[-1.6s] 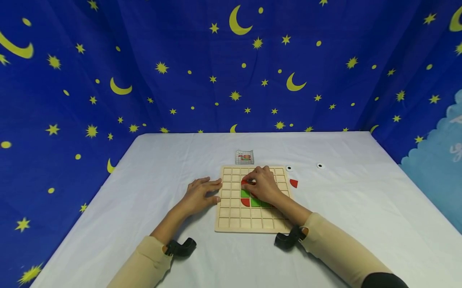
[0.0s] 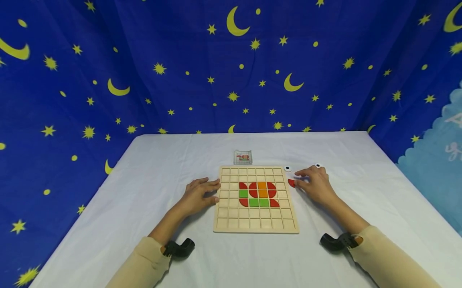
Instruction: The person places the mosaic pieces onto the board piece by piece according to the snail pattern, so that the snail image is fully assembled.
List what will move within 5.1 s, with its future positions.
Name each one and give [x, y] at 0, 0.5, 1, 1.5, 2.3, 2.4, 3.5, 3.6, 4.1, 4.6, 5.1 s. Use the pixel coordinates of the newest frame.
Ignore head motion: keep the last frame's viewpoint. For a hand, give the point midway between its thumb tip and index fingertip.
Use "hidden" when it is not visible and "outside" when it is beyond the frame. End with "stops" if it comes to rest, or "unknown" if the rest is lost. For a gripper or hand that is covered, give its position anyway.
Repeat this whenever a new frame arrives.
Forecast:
red quarter-circle tile: [292, 182] [291, 182] [291, 181] [294, 182] [255, 181] [248, 182] [234, 185] stops
right hand: [294, 179] [294, 182] [289, 180] [294, 183] [254, 182] [248, 182] [233, 185] [233, 185] [235, 184] [267, 170] [302, 162]

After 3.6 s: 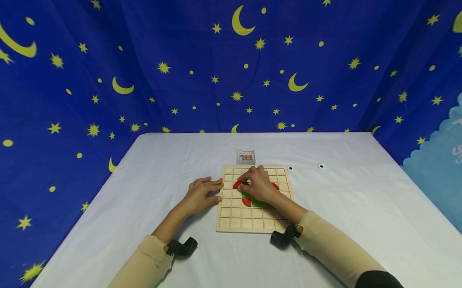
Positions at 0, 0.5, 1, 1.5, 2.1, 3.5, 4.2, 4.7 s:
white eye tile with black dot: [321, 166] [321, 166] [321, 166] [321, 166] [322, 166] [299, 172] [258, 176] [247, 176]
right hand: [236, 185] [238, 183] [270, 170] [306, 163] [322, 165] [299, 172] [256, 178] [245, 177]

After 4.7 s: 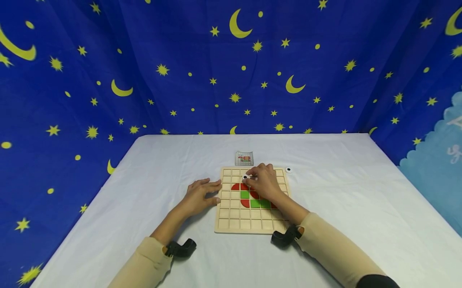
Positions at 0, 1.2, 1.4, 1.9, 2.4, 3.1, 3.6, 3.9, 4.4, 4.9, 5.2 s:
white eye tile with black dot: [289, 170] [289, 170] [289, 170] [289, 170] [289, 170] [289, 169] [290, 171] [280, 174] [249, 177] [237, 176] [235, 176]
right hand: [243, 178] [243, 177] [247, 176] [273, 174] [289, 170] [288, 169] [288, 171] [278, 176] [247, 179] [234, 177] [232, 177]

